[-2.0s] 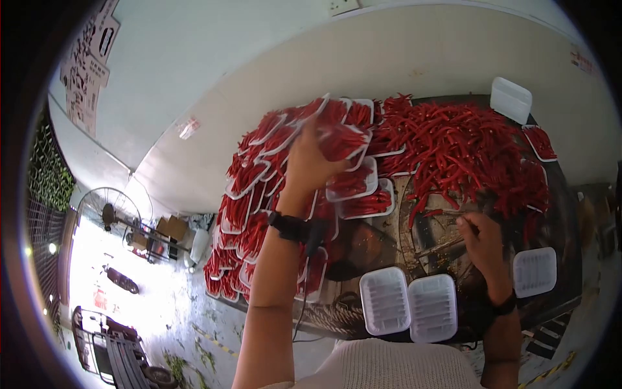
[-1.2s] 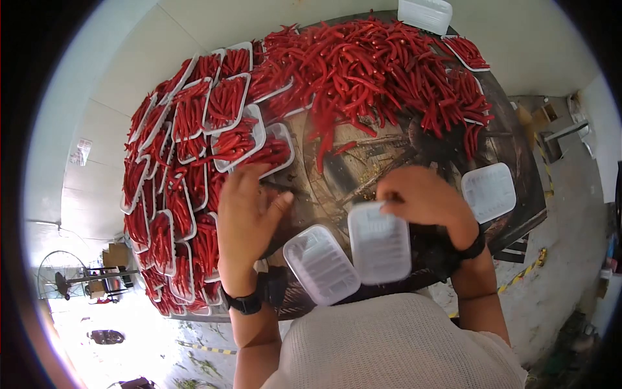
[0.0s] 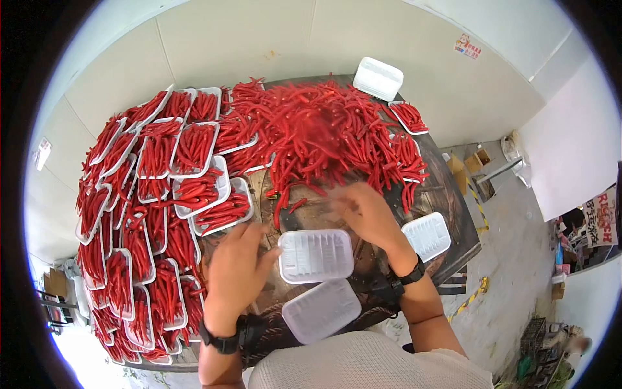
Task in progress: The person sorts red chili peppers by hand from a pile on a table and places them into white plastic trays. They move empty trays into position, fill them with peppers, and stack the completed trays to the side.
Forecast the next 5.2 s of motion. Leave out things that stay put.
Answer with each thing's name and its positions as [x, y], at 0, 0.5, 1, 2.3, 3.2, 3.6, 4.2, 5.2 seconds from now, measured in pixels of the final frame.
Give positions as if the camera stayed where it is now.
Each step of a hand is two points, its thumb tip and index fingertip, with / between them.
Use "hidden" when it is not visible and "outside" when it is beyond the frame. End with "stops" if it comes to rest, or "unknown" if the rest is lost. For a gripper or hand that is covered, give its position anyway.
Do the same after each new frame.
bunch of red chili peppers: hidden hidden hidden hidden [281, 220] [261, 226] [283, 242] [265, 234]
left hand: [278, 255]/[265, 236] [335, 139]/[305, 107] [333, 170]/[316, 128] [304, 234]/[297, 226] [285, 225]/[292, 219] [271, 224]/[276, 224] [293, 234]/[288, 224] [276, 223]/[279, 223]
right hand: [333, 209]/[339, 200] [343, 113]/[361, 102] [339, 138]/[344, 120] [335, 208]/[341, 195] [304, 230]/[306, 218] [324, 204]/[330, 193] [301, 235]/[301, 228] [334, 208]/[341, 204]

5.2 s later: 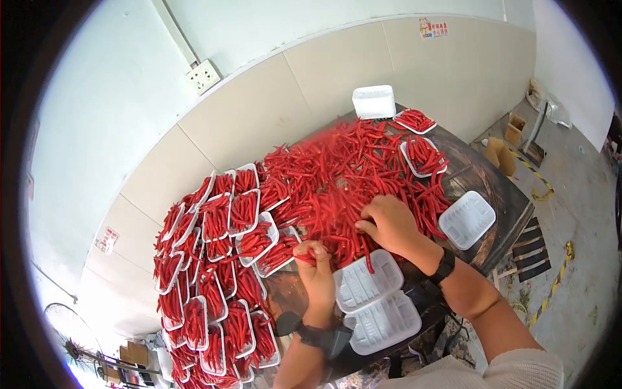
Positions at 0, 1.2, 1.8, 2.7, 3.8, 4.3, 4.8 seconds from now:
bunch of red chili peppers: [307, 257] [321, 256] [313, 253] [315, 248] [306, 250] [328, 250] [303, 248]
left hand: [313, 245]/[318, 246] [328, 243]/[329, 242] [322, 241]/[328, 243] [325, 242]/[330, 246] [322, 241]/[323, 243] [348, 249]/[337, 239] [313, 237]/[318, 241]
right hand: [359, 219]/[364, 215] [335, 245]/[335, 239] [335, 254]/[337, 244] [336, 264]/[337, 260] [349, 238]/[359, 226] [336, 243]/[338, 234] [359, 242]/[354, 236]

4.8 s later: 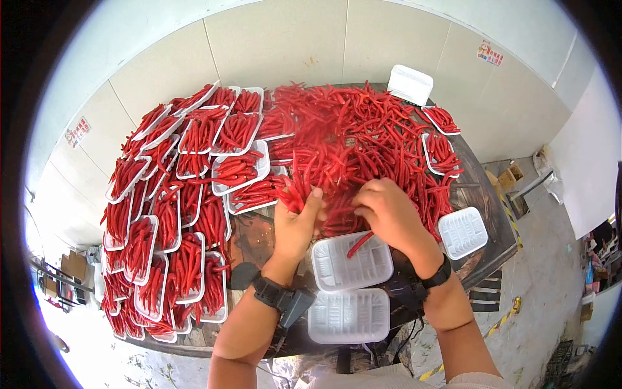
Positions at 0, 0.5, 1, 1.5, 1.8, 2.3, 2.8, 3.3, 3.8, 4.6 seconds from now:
bunch of red chili peppers: [297, 194] [301, 197] [337, 209] [307, 197] [304, 196] [286, 192] [305, 196] [295, 193] [294, 195] [308, 197]
left hand: [315, 187]/[316, 193] [324, 193]/[323, 193] [356, 220]/[347, 207] [334, 196]/[332, 191] [330, 198]/[326, 192] [310, 188]/[313, 188] [334, 200]/[331, 189] [320, 192]/[318, 187] [317, 189]/[317, 185] [332, 201]/[330, 190]
right hand: [360, 211]/[358, 203] [367, 223]/[366, 213] [357, 212]/[360, 203] [354, 203]/[355, 195] [356, 201]/[352, 193] [355, 203]/[349, 197] [349, 191]/[349, 185] [341, 204]/[348, 193] [328, 236]/[337, 226] [342, 204]/[343, 198]

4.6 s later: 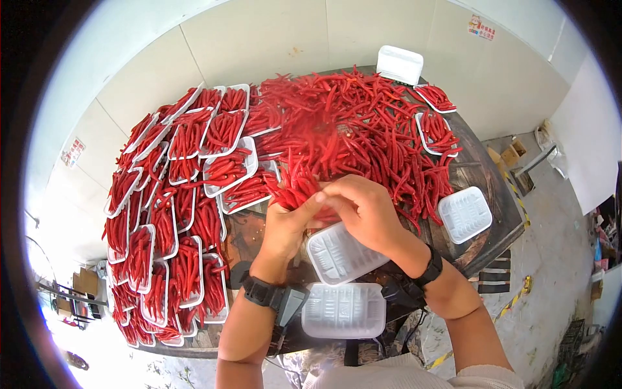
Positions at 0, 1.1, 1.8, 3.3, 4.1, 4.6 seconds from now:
bunch of red chili peppers: [295, 191] [297, 194] [354, 243] [350, 242] [343, 248] [343, 248]
left hand: [320, 192]/[318, 181] [328, 196]/[319, 183] [357, 259]/[352, 235] [347, 266]/[348, 238] [315, 249]/[313, 237] [313, 242]/[313, 236]
right hand: [331, 195]/[331, 188] [368, 161]/[367, 150] [374, 164]/[377, 157] [361, 179]/[357, 171] [343, 237]/[332, 223] [351, 240]/[346, 227]

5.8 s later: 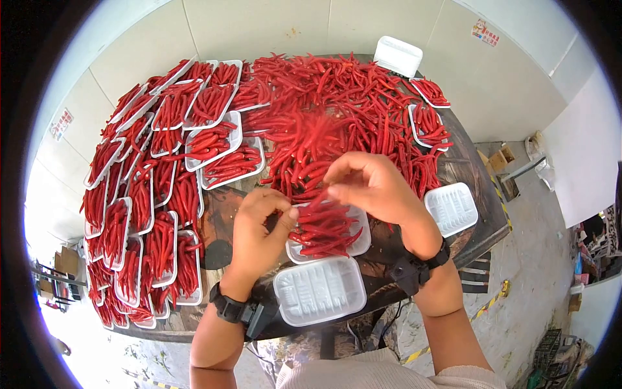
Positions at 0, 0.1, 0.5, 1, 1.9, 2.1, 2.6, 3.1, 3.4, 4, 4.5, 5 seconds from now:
single red chili pepper: hidden hidden hidden [321, 179] [588, 260] hidden hidden hidden hidden hidden hidden hidden
left hand: [296, 218]/[293, 212] [288, 210]/[285, 203] [298, 224]/[297, 213] [288, 209]/[282, 198] [257, 190]/[260, 193] [252, 188]/[253, 191] [279, 199]/[274, 186] [281, 199]/[276, 190] [283, 201]/[278, 191] [296, 210]/[294, 187] [304, 221]/[291, 207] [301, 217]/[297, 202]
right hand: [332, 191]/[331, 183] [335, 197]/[333, 188] [347, 179]/[351, 173] [336, 187]/[336, 178] [575, 267]/[580, 269] [508, 245]/[509, 248] [509, 201]/[514, 194] [397, 156]/[407, 155] [399, 153]/[400, 139] [329, 205]/[319, 195] [324, 197]/[329, 185] [323, 211]/[324, 202]

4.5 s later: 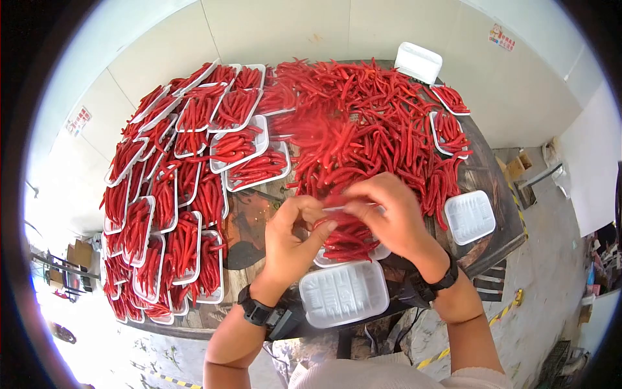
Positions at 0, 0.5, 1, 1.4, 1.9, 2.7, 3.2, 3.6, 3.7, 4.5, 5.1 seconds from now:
white plastic tray: [349, 235] [349, 235] [349, 235] [349, 235] [349, 235] [349, 235] [349, 235] [349, 235] [349, 235] [349, 235] [342, 218]
bunch of red chili peppers: [346, 239] [346, 239] [346, 239] [346, 239] [346, 239] [346, 239] [346, 239] [346, 239] [346, 239] [348, 236] [341, 221]
left hand: [329, 226]/[317, 211] [327, 222]/[323, 207] [328, 219]/[328, 210] [319, 210]/[321, 206] [318, 210]/[319, 209] [315, 209]/[316, 209] [307, 204]/[308, 203] [308, 205]/[307, 203] [307, 205]/[305, 200] [312, 233]/[300, 233] [299, 231]/[296, 230]
right hand: [351, 203]/[356, 191] [349, 217]/[350, 208] [394, 165]/[394, 156] [398, 167]/[401, 161] [397, 158]/[402, 148] [411, 160]/[406, 153] [345, 227]/[343, 214] [343, 233]/[349, 222] [349, 223]/[356, 211] [381, 214]/[385, 199] [380, 192]/[377, 182]

